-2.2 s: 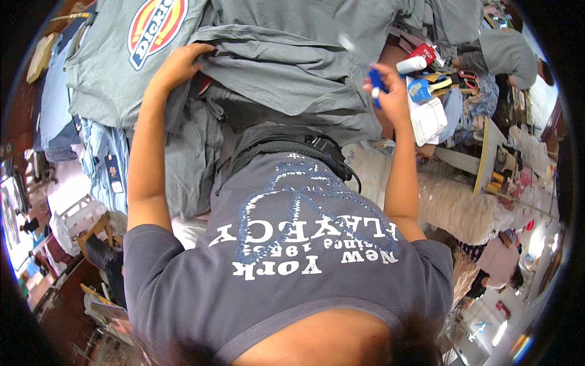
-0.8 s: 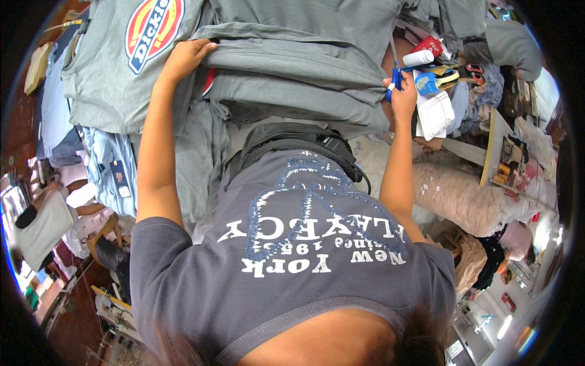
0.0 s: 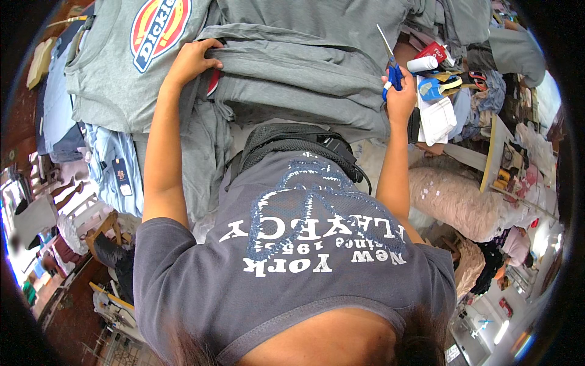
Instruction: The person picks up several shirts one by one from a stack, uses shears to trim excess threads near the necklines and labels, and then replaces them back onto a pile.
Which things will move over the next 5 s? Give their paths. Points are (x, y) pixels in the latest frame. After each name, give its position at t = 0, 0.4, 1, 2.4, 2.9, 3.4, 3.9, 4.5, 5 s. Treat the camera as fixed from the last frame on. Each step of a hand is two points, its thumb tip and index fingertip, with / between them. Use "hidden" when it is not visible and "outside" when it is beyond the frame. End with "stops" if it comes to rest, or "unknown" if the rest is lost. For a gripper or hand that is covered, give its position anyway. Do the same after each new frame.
blue-handled scissors: (392, 60) (362, 55) (368, 21) (323, 49) (322, 34) (329, 89) stops
gray sleeveless Dickies shirt: (302, 44) (292, 40) (300, 39) (300, 32) (291, 26) (297, 23) stops
left hand: (220, 63)/(221, 45) (205, 63)/(221, 42) (249, 98)/(252, 85) (318, 91)/(305, 70) (308, 76)/(309, 74) (298, 63)/(293, 45) (304, 72)/(286, 39) stops
right hand: (385, 77)/(398, 70) (354, 70)/(367, 59) (373, 38)/(383, 24) (320, 77)/(326, 55) (316, 59)/(327, 41) (327, 113)/(340, 95) (325, 110)/(340, 94) (320, 114)/(338, 96) (321, 113)/(339, 95)

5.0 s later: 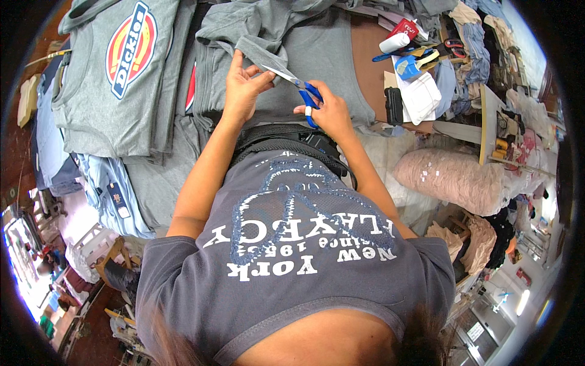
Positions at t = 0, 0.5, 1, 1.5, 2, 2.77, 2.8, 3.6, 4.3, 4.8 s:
blue-handled scissors: (301, 84) (302, 87) (303, 88) (298, 81) (301, 88) (296, 82) (294, 80) (293, 77) (268, 36) (247, 13)
gray sleeveless Dickies shirt: (256, 25) (254, 25) (254, 25) (255, 25) (253, 24) (254, 24) (254, 24) (254, 22) (248, 24) (248, 36)
left hand: (275, 73)/(250, 46) (279, 75)/(252, 49) (279, 75)/(253, 47) (279, 77)/(249, 48) (279, 78)/(251, 48) (272, 73)/(259, 53) (273, 73)/(260, 53) (275, 73)/(259, 50) (279, 75)/(258, 51) (271, 68)/(272, 65)
right hand: (297, 110)/(313, 89) (298, 115)/(313, 90) (298, 116)/(313, 93) (294, 111)/(311, 85) (303, 109)/(310, 94) (290, 109)/(308, 85) (289, 108)/(307, 84) (287, 102)/(303, 82) (263, 55)/(278, 37) (247, 32)/(256, 13)

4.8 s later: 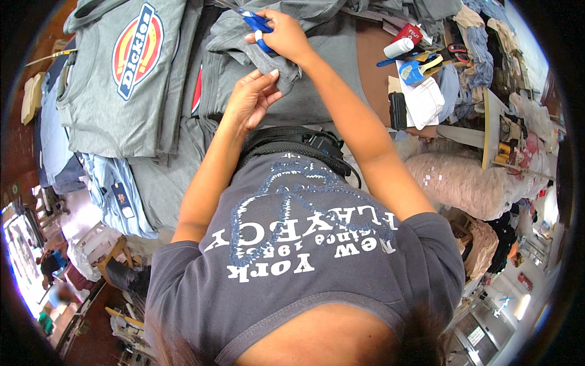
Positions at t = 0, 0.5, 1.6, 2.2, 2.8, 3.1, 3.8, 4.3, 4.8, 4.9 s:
blue-handled scissors: (250, 18) (310, 91) (307, 84) (307, 85) (320, 77) (313, 59) (374, 72) (371, 75) stops
gray sleeveless Dickies shirt: (251, 41) (259, 32) (261, 32) (260, 32) (259, 32) (262, 35) (261, 34) (262, 34) (267, 37) (266, 28)
left hand: (275, 73)/(276, 70) (274, 72)/(274, 67) (284, 75)/(281, 70) (285, 79)/(283, 72) (284, 77)/(281, 70) (280, 72)/(282, 73) (280, 74)/(282, 77) (286, 85)/(281, 79) (281, 120)/(290, 98) (282, 124)/(291, 104)
right hand: (251, 36)/(259, 18) (308, 117)/(322, 93) (301, 113)/(318, 87) (300, 113)/(317, 88) (307, 99)/(317, 83) (305, 84)/(314, 67) (378, 87)/(382, 80) (373, 90)/(380, 79) (272, 61)/(279, 40) (255, 71)/(260, 50)

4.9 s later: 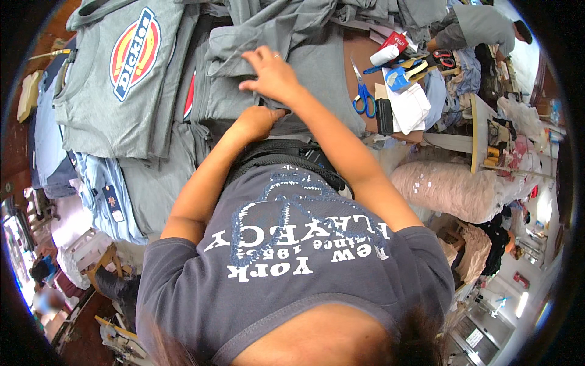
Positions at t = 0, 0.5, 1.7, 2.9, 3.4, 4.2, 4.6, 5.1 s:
gray sleeveless Dickies shirt: (261, 37) (288, 68) (305, 53) (293, 164) (293, 140) (285, 152) (289, 166) (289, 127)
left hand: (272, 131)/(281, 112) (253, 118)/(250, 99) (282, 76)/(278, 67) (247, 142)/(250, 146) (256, 148)/(257, 138) (207, 133)/(225, 129) (210, 143)/(229, 143) (165, 82)/(174, 76)
right hand: (248, 77)/(254, 57) (357, 116)/(359, 104) (326, 57)/(320, 46) (342, 165)/(331, 155) (360, 152)/(350, 137) (380, 150)/(371, 132) (376, 153)/(371, 140) (421, 77)/(409, 62)

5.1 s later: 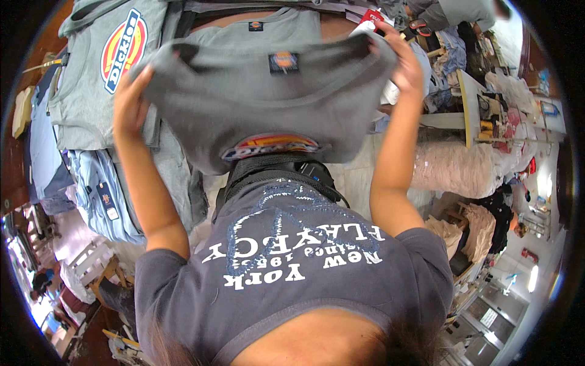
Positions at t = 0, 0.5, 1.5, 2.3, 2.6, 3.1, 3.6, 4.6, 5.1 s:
gray sleeveless Dickies shirt: (272, 105) (256, 84) (258, 84) (263, 79) (263, 79) (263, 81) (261, 74) (258, 79) (259, 79)
left hand: (148, 72)/(157, 67) (178, 37)/(191, 43) (160, 73)/(177, 70) (193, 34)/(184, 40) (213, 31)/(204, 22) (215, 29)/(200, 29) (189, 109)/(183, 110) (202, 122)/(196, 118) (203, 134)/(191, 129)
right hand: (396, 42)/(383, 29) (320, 22)/(314, 24) (373, 54)/(355, 53) (327, 23)/(336, 31) (307, 27)/(315, 22) (306, 20)/(312, 15) (340, 113)/(341, 109) (332, 125)/(339, 123) (337, 127)/(338, 114)

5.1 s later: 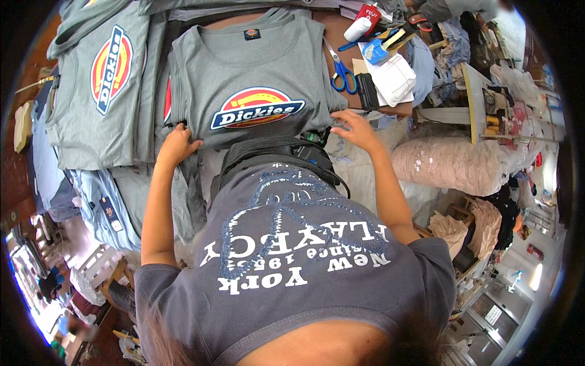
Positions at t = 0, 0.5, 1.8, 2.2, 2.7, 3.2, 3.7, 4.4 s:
left hand: (201, 143)/(188, 138) (203, 147)/(192, 141) (203, 38)/(191, 36) (203, 35)/(189, 37) (199, 29)/(189, 34) (198, 32)/(187, 31) (184, 52)/(181, 55) (169, 34)/(193, 38)
right hand: (335, 131)/(336, 117) (317, 134)/(325, 119) (300, 30)/(309, 24) (303, 21)/(309, 21) (303, 17)/(312, 18) (306, 19)/(317, 13) (322, 34)/(322, 35) (324, 14)/(306, 24)

